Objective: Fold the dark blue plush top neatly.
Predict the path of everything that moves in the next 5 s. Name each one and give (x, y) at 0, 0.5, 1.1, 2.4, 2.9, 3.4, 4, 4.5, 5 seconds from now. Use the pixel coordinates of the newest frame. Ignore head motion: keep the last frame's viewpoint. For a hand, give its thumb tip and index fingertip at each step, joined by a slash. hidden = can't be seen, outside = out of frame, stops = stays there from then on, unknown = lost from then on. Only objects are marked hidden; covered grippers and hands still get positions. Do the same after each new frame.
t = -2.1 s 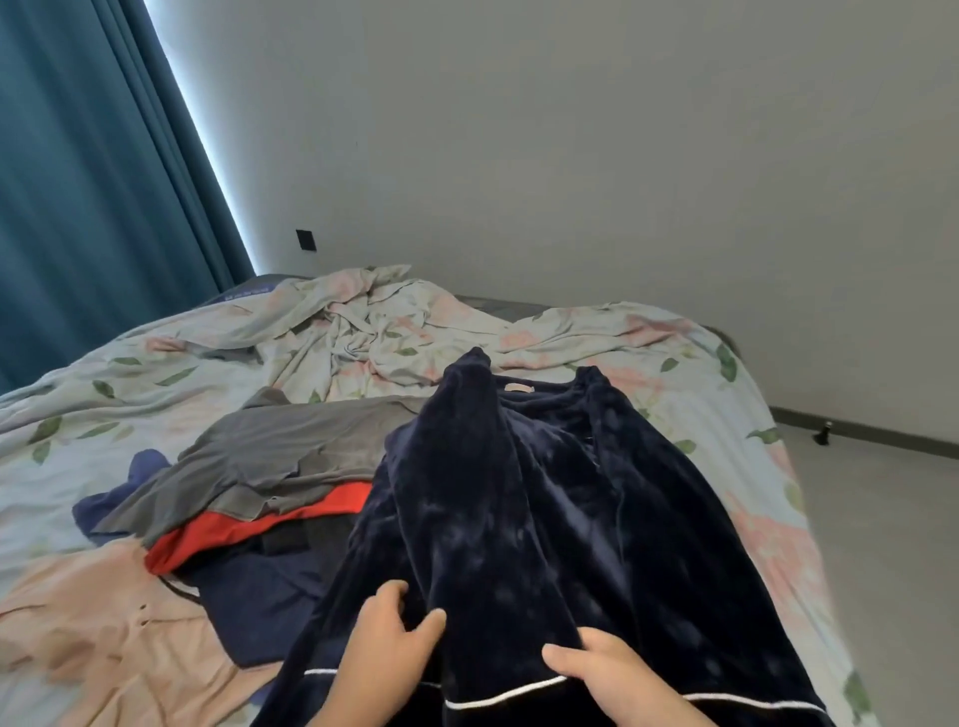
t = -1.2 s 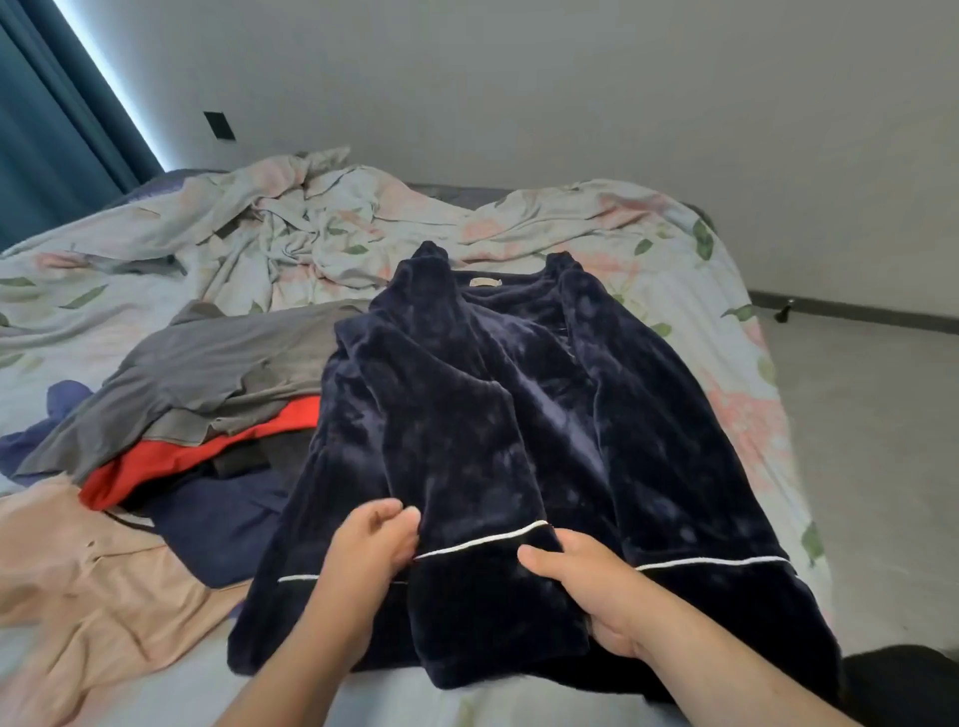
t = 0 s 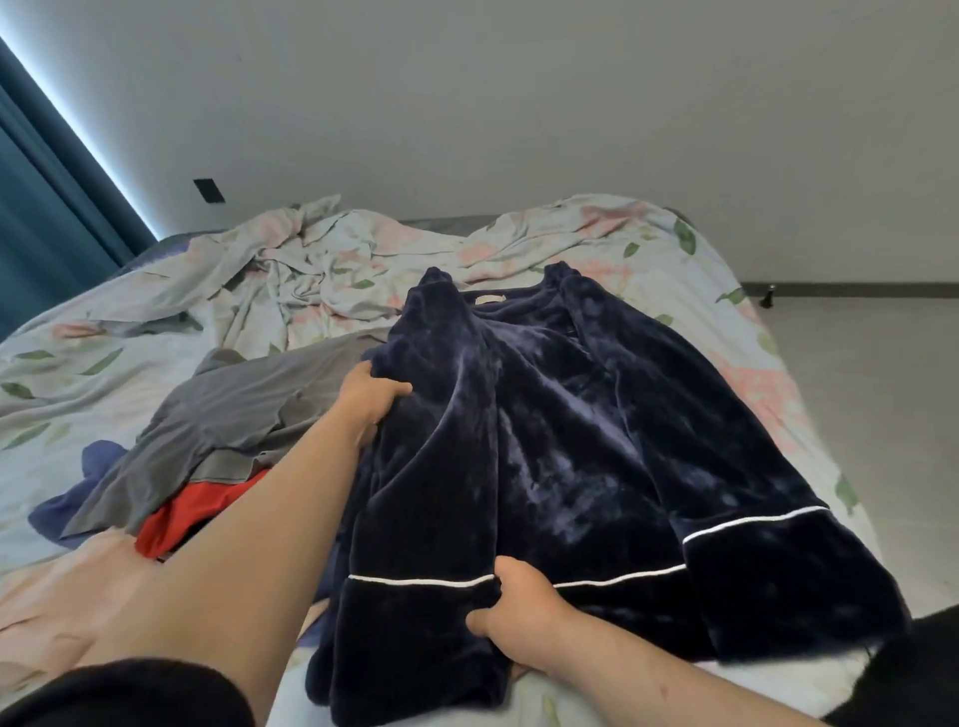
dark blue plush top: (562, 472) (560, 465) (569, 465) (673, 459) (686, 457) (681, 447) (697, 453) (705, 483) (710, 478)
left hand: (408, 388)/(397, 371) (361, 404)/(363, 412) (389, 403)/(397, 414) (596, 264)/(593, 257) (687, 291)/(652, 279) (611, 566)/(578, 552) (634, 601)/(633, 613) (666, 617)/(661, 642) (630, 625)/(591, 580)
right hand: (474, 616)/(481, 594) (423, 619)/(399, 611) (389, 657)/(367, 626) (738, 529)/(726, 512) (828, 550)/(799, 517) (835, 551)/(820, 509) (884, 554)/(875, 522) (861, 535)/(841, 561) (899, 572)/(891, 537)

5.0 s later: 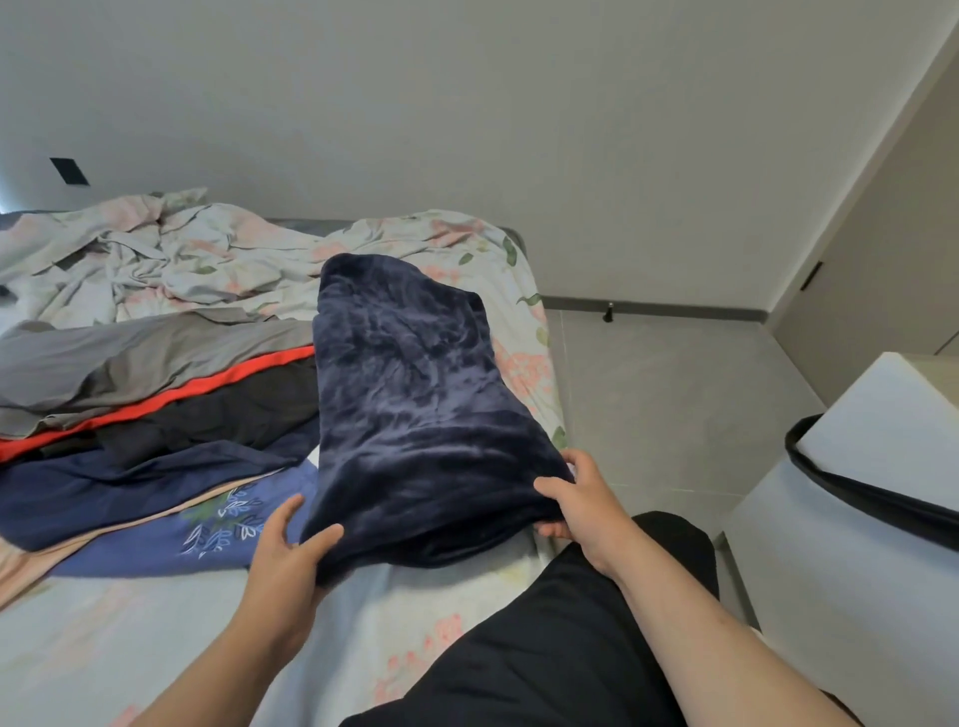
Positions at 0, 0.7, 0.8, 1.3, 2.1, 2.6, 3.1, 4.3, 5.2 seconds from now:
dark blue plush top: (420, 417) (429, 457) (433, 492) (416, 476) (417, 470) (419, 440) (426, 459) (427, 462) (422, 485)
left hand: (337, 526)/(315, 496) (236, 544)/(318, 515) (190, 568)/(288, 508) (274, 510)/(265, 523) (330, 370)/(341, 373) (373, 387)/(360, 350) (418, 422)/(399, 382) (367, 492)/(344, 470) (358, 497)/(373, 511)
right hand: (535, 478)/(543, 458) (574, 504)/(556, 491) (631, 545)/(580, 525) (545, 511)/(545, 467) (525, 373)/(507, 390) (497, 369)/(516, 349) (443, 408)/(468, 373) (476, 455)/(503, 436) (475, 456)/(474, 473)

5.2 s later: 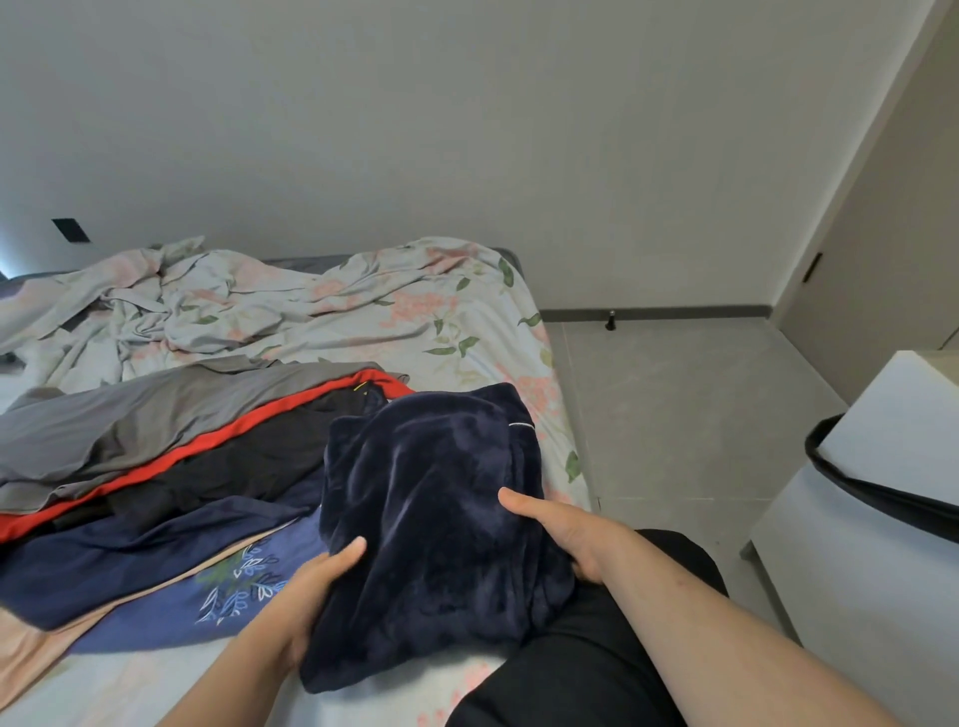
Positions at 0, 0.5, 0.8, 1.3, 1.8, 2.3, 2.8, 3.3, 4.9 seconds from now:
dark blue plush top: (437, 528) (434, 535) (428, 534) (438, 532) (544, 507) (716, 504) (746, 396) (742, 352) outside
left hand: (373, 548)/(390, 559) (373, 512)/(394, 534) (382, 534)/(393, 540) (370, 532)/(395, 536) (464, 470)/(486, 464) (638, 451)/(638, 446) (695, 379)/(686, 356) (701, 331)/(683, 324) outside
right hand: (489, 498)/(489, 511) (480, 500)/(480, 515) (464, 496)/(457, 520) (491, 512)/(470, 509) (632, 486)/(602, 468) (866, 514)/(827, 449) (837, 392)/(808, 370) (806, 329)/(788, 329) outside

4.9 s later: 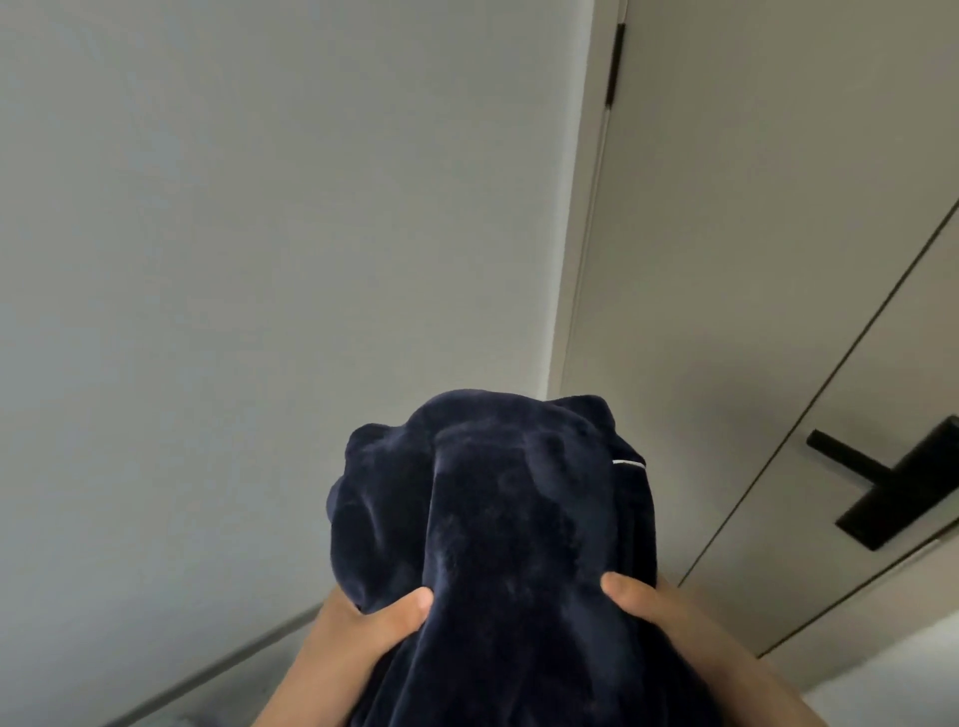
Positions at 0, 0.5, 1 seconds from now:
dark blue plush top: (502, 570) (544, 460) (641, 677)
left hand: (443, 614)/(428, 550) (496, 459)/(501, 415) (576, 622)/(614, 591)
right hand: (584, 604)/(564, 556) (580, 508)/(599, 497) outside

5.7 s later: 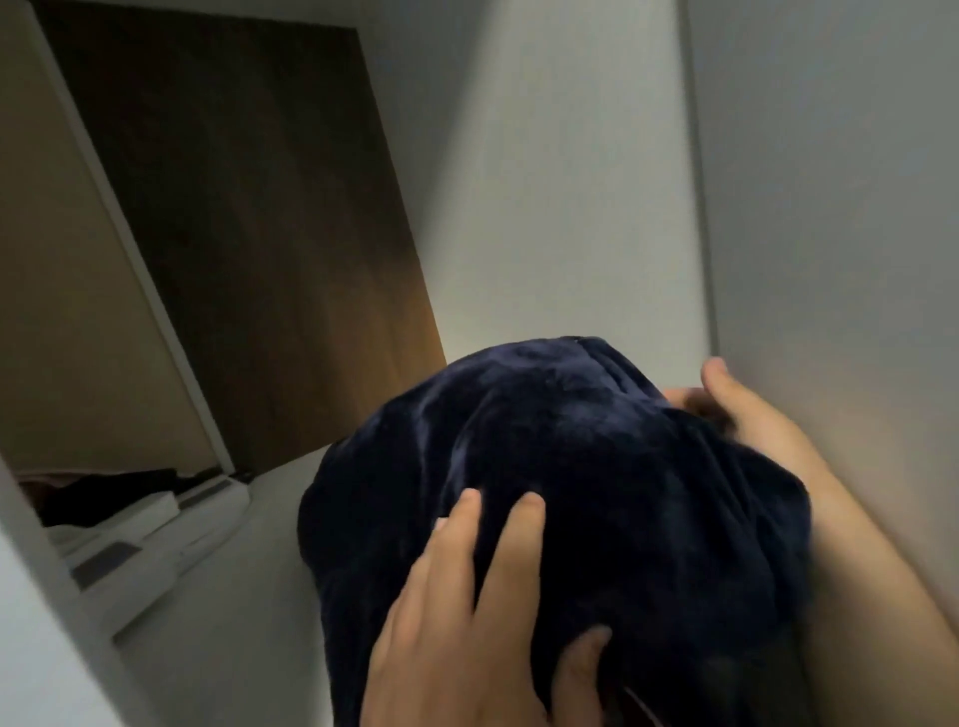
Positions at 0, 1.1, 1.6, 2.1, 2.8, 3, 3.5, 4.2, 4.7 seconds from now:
dark blue plush top: (554, 517) (500, 472) (469, 455) (430, 417) (409, 389) (402, 391) (402, 420) (402, 420) hidden
left hand: (546, 574)/(494, 482) (477, 572)/(433, 457) (521, 467)/(414, 445) (453, 420)/(381, 427) (441, 410)/(386, 416) (464, 430)/(388, 420) (499, 478)/(430, 460) outside unknown
right hand: (711, 370)/(634, 409) (633, 458)/(622, 358) (540, 448)/(556, 359) (488, 419)/(508, 350) (477, 416)/(486, 355) (479, 420)/(480, 357) (581, 445)/(574, 397) outside unknown

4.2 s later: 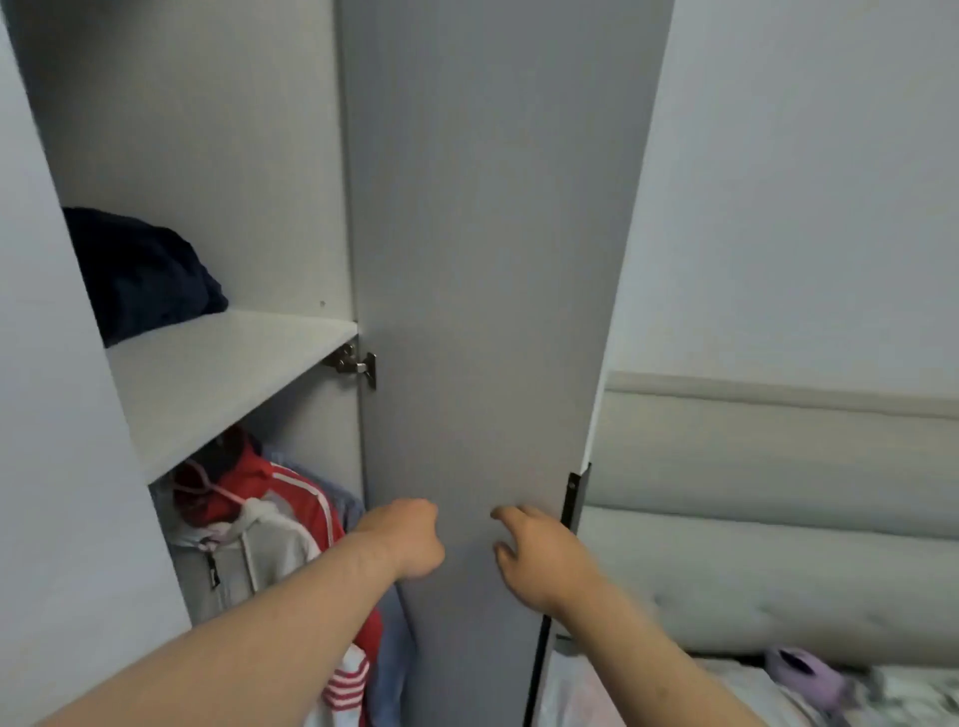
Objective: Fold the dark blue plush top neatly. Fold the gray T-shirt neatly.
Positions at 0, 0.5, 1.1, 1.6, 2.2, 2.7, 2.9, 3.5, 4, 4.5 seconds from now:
left hand: (427, 543)/(424, 529) (621, 694)/(631, 657) outside outside outside unknown
right hand: (495, 537)/(491, 504) outside/(726, 684) outside outside unknown

